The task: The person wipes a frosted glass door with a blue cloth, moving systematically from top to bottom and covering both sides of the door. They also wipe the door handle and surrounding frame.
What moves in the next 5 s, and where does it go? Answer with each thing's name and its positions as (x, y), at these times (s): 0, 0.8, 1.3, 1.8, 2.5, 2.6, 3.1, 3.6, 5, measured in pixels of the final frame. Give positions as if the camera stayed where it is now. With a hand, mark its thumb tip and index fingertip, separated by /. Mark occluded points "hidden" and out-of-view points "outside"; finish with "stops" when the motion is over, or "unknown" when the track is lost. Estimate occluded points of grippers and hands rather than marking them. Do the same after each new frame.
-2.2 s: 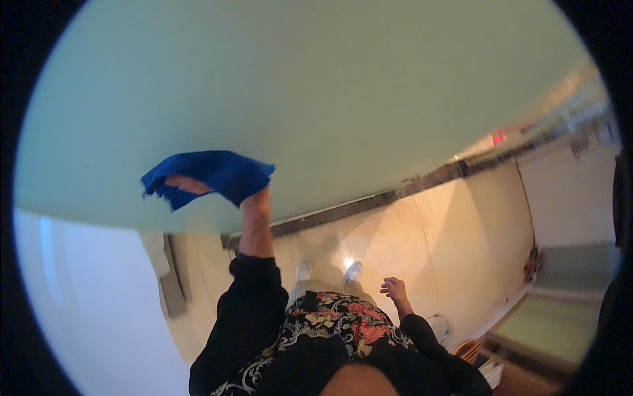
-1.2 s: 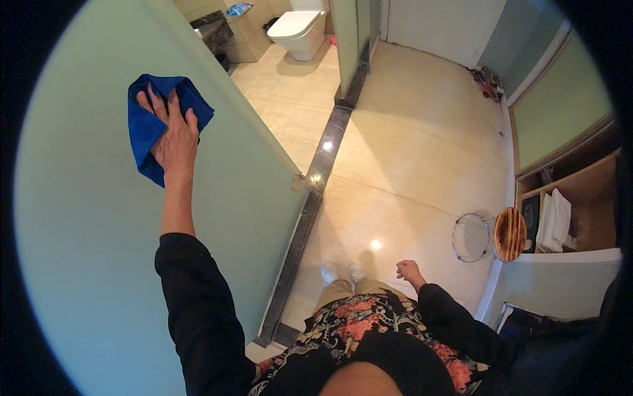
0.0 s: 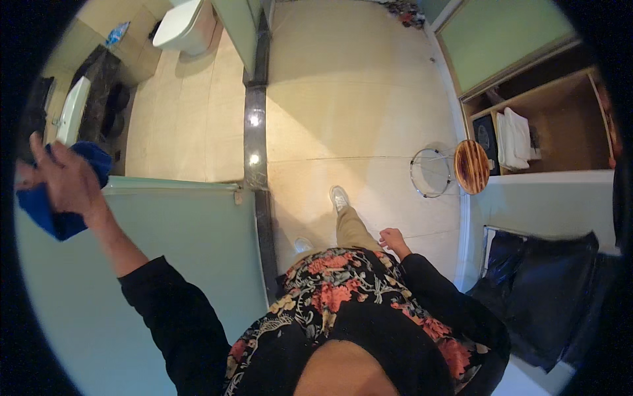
blue cloth: (61, 193) (100, 200) (112, 168) (108, 184) (227, 94) (234, 89) (232, 80) (193, 72) (120, 112)
left hand: (62, 137)/(44, 132) (86, 184)/(67, 176) (91, 186)/(74, 192) (103, 197)/(81, 208) (195, 109)/(196, 97) (201, 108)/(204, 93) (221, 86)/(223, 98) (179, 105)/(184, 108) (143, 82)/(140, 250)
right hand: (381, 231)/(379, 234) (370, 175)/(369, 181) (342, 136)/(341, 141) (322, 113)/(323, 117) (234, 70)/(230, 84) (234, 71)/(231, 87) (225, 68)/(222, 72) (177, 52)/(178, 66) (117, 108)/(107, 140)

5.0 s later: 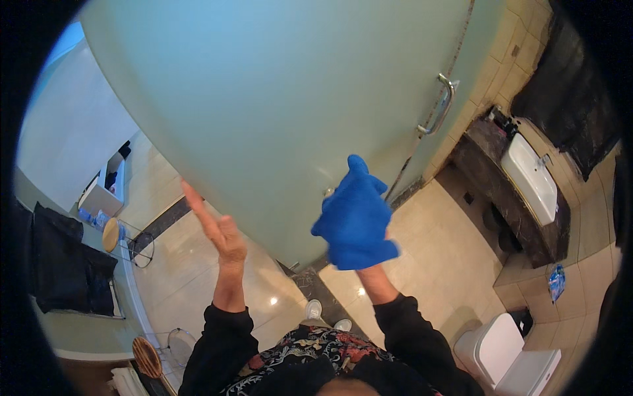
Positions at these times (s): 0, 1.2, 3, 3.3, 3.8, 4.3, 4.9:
blue cloth: (354, 218) (277, 189) (298, 112) (376, 123) (273, 176) (359, 173) (274, 182)
left hand: (222, 215)/(186, 186) (233, 222)/(217, 199) (192, 218)/(183, 197) (208, 215)/(187, 190) (193, 212)/(170, 196) (182, 216)/(173, 203) (194, 214)/(175, 197)
right hand: (353, 218)/(351, 197) (247, 215)/(245, 198) (268, 142)/(277, 122) (347, 132)/(368, 119) (256, 196)/(259, 176) (358, 164)/(363, 164) (248, 225)/(252, 212)

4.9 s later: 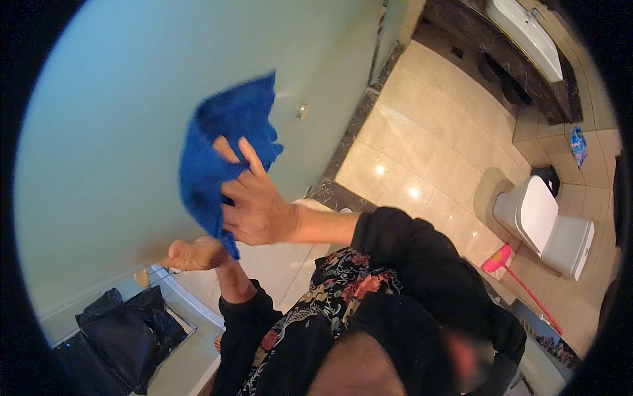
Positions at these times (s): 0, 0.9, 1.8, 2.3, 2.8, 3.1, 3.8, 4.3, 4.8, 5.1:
blue cloth: (228, 148) (196, 117) (113, 117) hidden (199, 160) (42, 218) (193, 188) hidden (228, 105) (175, 73)
left hand: (170, 250)/(143, 244) (203, 274)/(171, 263) (154, 147)/(109, 142) unknown
right hand: (229, 222)/(224, 205) (229, 185)/(207, 175) (140, 86)/(100, 105) unknown

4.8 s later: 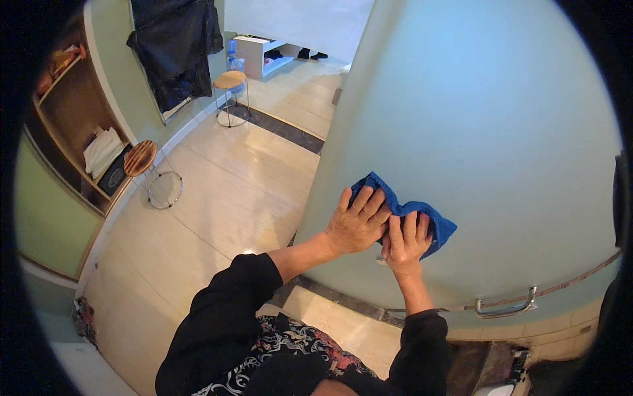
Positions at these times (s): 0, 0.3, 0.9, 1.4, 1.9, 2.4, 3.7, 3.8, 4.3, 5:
blue cloth: (401, 214) (431, 189) (492, 143) (435, 213) (541, 148) (468, 213) (376, 185) (379, 171) (394, 121) (381, 154)
left hand: (386, 218)/(390, 199) (412, 201)/(416, 178) (487, 162)/(496, 131) (418, 225)/(431, 209) (538, 168)/(551, 137) (452, 225)/(472, 207) (365, 193)/(359, 164) (365, 176)/(354, 139) (353, 138)/(331, 96) (348, 154)/(338, 128)
right hand: (388, 227)/(393, 211) (420, 207)/(427, 187) (480, 173)/(504, 142) (421, 227)/(433, 212) (536, 173)/(564, 151) (451, 231)/(483, 213) (370, 194)/(371, 171) (371, 179)/(370, 153) (357, 135)/(349, 102) (359, 167)/(351, 142)

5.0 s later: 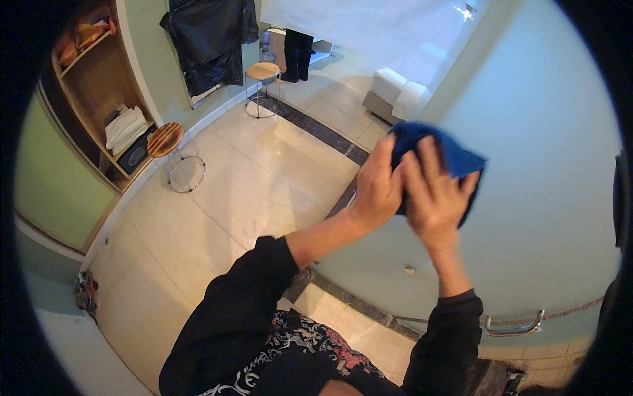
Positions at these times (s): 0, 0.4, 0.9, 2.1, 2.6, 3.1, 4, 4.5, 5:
blue cloth: (435, 170) (442, 152) (426, 186) (459, 228) (515, 143) (410, 211) (387, 215) (503, 151) (535, 131)
left hand: (402, 165)/(395, 138) (441, 159)/(437, 119) (419, 200)/(426, 172) (456, 241)/(470, 224) (523, 161)/(538, 135) (401, 219)/(407, 198) (376, 229)/(381, 205) (505, 169)/(527, 140) (546, 157)/(562, 126)
right hand: (415, 180)/(412, 155) (440, 172)/(445, 149) (424, 211)/(425, 195) (455, 247)/(469, 233) (521, 173)/(540, 147) (401, 225)/(407, 212) (390, 233)/(391, 218) (513, 189)/(538, 164) (547, 176)/(563, 145)

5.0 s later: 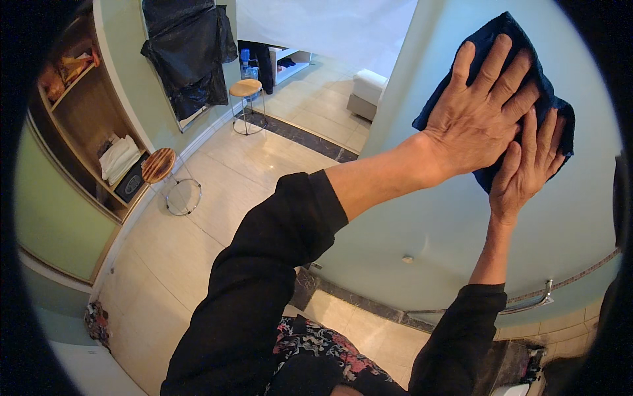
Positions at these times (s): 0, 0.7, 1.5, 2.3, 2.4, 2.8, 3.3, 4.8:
blue cloth: (500, 99) (503, 99) (486, 137) (480, 155) (480, 153) (506, 147) (524, 154) (418, 142)
left hand: (517, 122)/(527, 89) (524, 118)/(529, 87) (504, 156)/(516, 130) (493, 173)/(507, 147) (493, 174)/(507, 145) (516, 168)/(531, 144) (543, 176)/(552, 145) (420, 150)/(416, 120)
right hand: (519, 139)/(531, 105) (519, 133)/(534, 104) (496, 169)/(513, 144) (482, 184)/(499, 163) (482, 185)/(499, 163) (506, 183)/(528, 157) (521, 183)/(551, 161) (418, 166)/(425, 146)

